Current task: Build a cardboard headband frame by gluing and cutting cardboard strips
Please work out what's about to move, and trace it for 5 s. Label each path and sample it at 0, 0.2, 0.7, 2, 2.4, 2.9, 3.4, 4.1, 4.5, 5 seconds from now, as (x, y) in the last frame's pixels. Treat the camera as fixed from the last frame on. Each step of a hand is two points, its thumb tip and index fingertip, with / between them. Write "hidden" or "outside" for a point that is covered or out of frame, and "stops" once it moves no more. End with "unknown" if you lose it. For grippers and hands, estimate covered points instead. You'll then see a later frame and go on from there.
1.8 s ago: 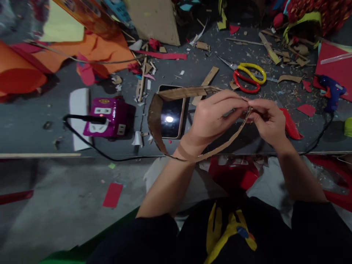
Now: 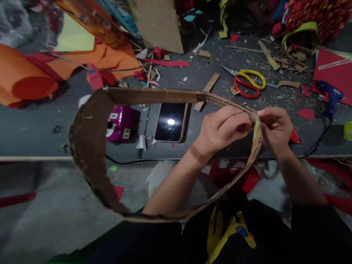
brown cardboard headband loop: (162, 150) (136, 149) (171, 121) (173, 109) (184, 122) (147, 127) (185, 128) (161, 142) (147, 147) (140, 141)
left hand: (248, 122)/(250, 122) (246, 119)/(244, 122) (251, 119)/(254, 117) (246, 117)/(250, 117) (248, 122)/(252, 119) (249, 122)/(254, 120) (253, 125)/(255, 119) (252, 119)/(250, 124) (252, 124)/(251, 128) (250, 126)/(249, 129)
right hand: (254, 127)/(257, 114) (257, 124)/(261, 112) (253, 124)/(259, 113) (251, 121)/(252, 113) (249, 121)/(249, 113) (251, 122)/(255, 114) (251, 123)/(252, 114) (253, 125)/(254, 117) (252, 127)/(253, 119) (253, 125)/(259, 116)

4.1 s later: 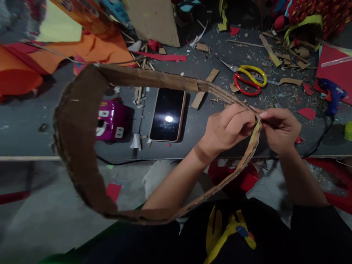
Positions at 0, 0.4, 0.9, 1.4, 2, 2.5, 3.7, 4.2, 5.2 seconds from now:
brown cardboard headband loop: (155, 143) (139, 149) (131, 143) (177, 98) (189, 98) (195, 106) (185, 92) (235, 32) (192, 92)
left hand: (254, 119)/(252, 124) (253, 124)/(252, 128) (252, 126)/(250, 130) (264, 113)/(250, 118) (262, 112)/(249, 117) (259, 112)/(248, 118) (254, 110)/(241, 115) (255, 110)/(251, 110) (244, 112)/(248, 118)
right hand: (254, 125)/(255, 117) (253, 127)/(255, 119) (255, 125)/(262, 116) (254, 118)/(247, 112) (255, 117)/(249, 110) (256, 118)/(248, 109) (261, 115)/(262, 102) (264, 105)/(263, 94) (249, 114)/(245, 106)

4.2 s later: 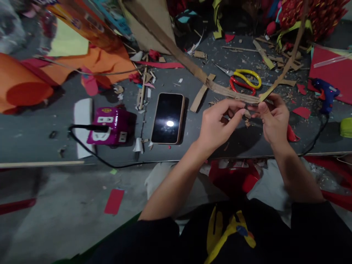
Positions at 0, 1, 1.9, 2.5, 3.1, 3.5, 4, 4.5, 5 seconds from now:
brown cardboard headband loop: (225, 40) (188, 96) (193, 106) (200, 98) (228, 69) (233, 45) (257, 45) (253, 74) (255, 92)
left hand: (248, 110)/(245, 111) (239, 113)/(243, 119) (242, 113)/(244, 116) (245, 115)/(245, 118) unknown
right hand: (258, 105)/(257, 95) (243, 114)/(240, 107) (244, 112)/(243, 109) (243, 111)/(243, 109) (276, 92)/(269, 97) (296, 92)/(285, 94) (328, 88)/(304, 89) (307, 107)/(288, 105) (288, 124)/(278, 121)

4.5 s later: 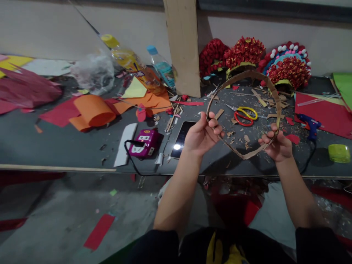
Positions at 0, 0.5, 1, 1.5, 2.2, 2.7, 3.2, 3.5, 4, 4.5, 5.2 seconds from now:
brown cardboard headband loop: (244, 114) (247, 123) (246, 116) (238, 127) (235, 139) (241, 145) (239, 161) (237, 162) (238, 163) (238, 159) (241, 156)
left hand: (206, 107)/(219, 120) (203, 119)/(212, 125) (204, 113)/(213, 128) (220, 114)/(222, 113) (226, 126)/(227, 120) (223, 127)/(233, 119) (232, 136)/(236, 135) (229, 138)/(232, 140) (234, 140)/(238, 140) (232, 137)/(235, 136) (233, 136)/(235, 135)
right hand: (279, 133)/(272, 131) (268, 144)/(266, 143) (277, 140)/(270, 127) (261, 122)/(259, 116) (242, 137)/(237, 133) (250, 133)/(250, 121) (246, 139)/(244, 140) (243, 144)/(238, 144) (244, 141)/(243, 142) (247, 139)/(243, 139) (250, 137)/(247, 136)

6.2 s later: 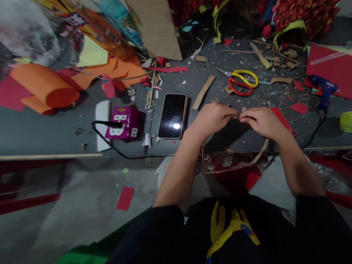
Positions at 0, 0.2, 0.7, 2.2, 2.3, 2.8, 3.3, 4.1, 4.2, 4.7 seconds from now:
brown cardboard headband loop: (235, 142) (237, 142) (237, 147) (245, 147) (245, 148) (240, 137) (250, 137) (249, 136) (250, 134) (247, 136)
left hand: (231, 114)/(238, 117) (230, 113)/(235, 114) (231, 117)/(239, 119) (234, 116)/(241, 119) (234, 116)/(241, 119) (223, 110)/(227, 107) (236, 114)/(239, 112) (234, 114)/(240, 116) (232, 112)/(237, 112) (232, 113)/(239, 115)
right hand: (243, 118)/(237, 120) (247, 115)/(243, 115) (247, 119)/(240, 124) (254, 120)/(248, 123) (253, 124)/(246, 128) (255, 119)/(251, 112) (255, 112)/(245, 111) (254, 111)/(246, 111) (255, 110)/(248, 110) (251, 117)/(241, 119)

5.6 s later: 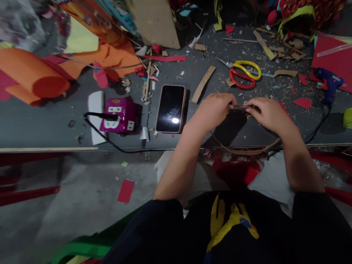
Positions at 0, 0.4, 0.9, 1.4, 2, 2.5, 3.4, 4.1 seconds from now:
brown cardboard headband loop: (245, 131) (243, 131) (244, 128) (242, 130) (237, 131) (236, 133) (233, 133) (231, 134)
left hand: (227, 106)/(234, 106) (229, 108)/(238, 111) (229, 109)/(238, 112) (227, 111)/(235, 114) (227, 110)/(238, 116) (227, 110)/(238, 116) (227, 110)/(238, 113) (230, 110)/(239, 117)
right hand: (249, 110)/(243, 108) (247, 113)/(241, 114) (248, 109)/(242, 111) (252, 110)/(245, 112) (251, 111)/(241, 114) (248, 116)/(237, 121) (250, 113)/(240, 118) (251, 114)/(239, 118)

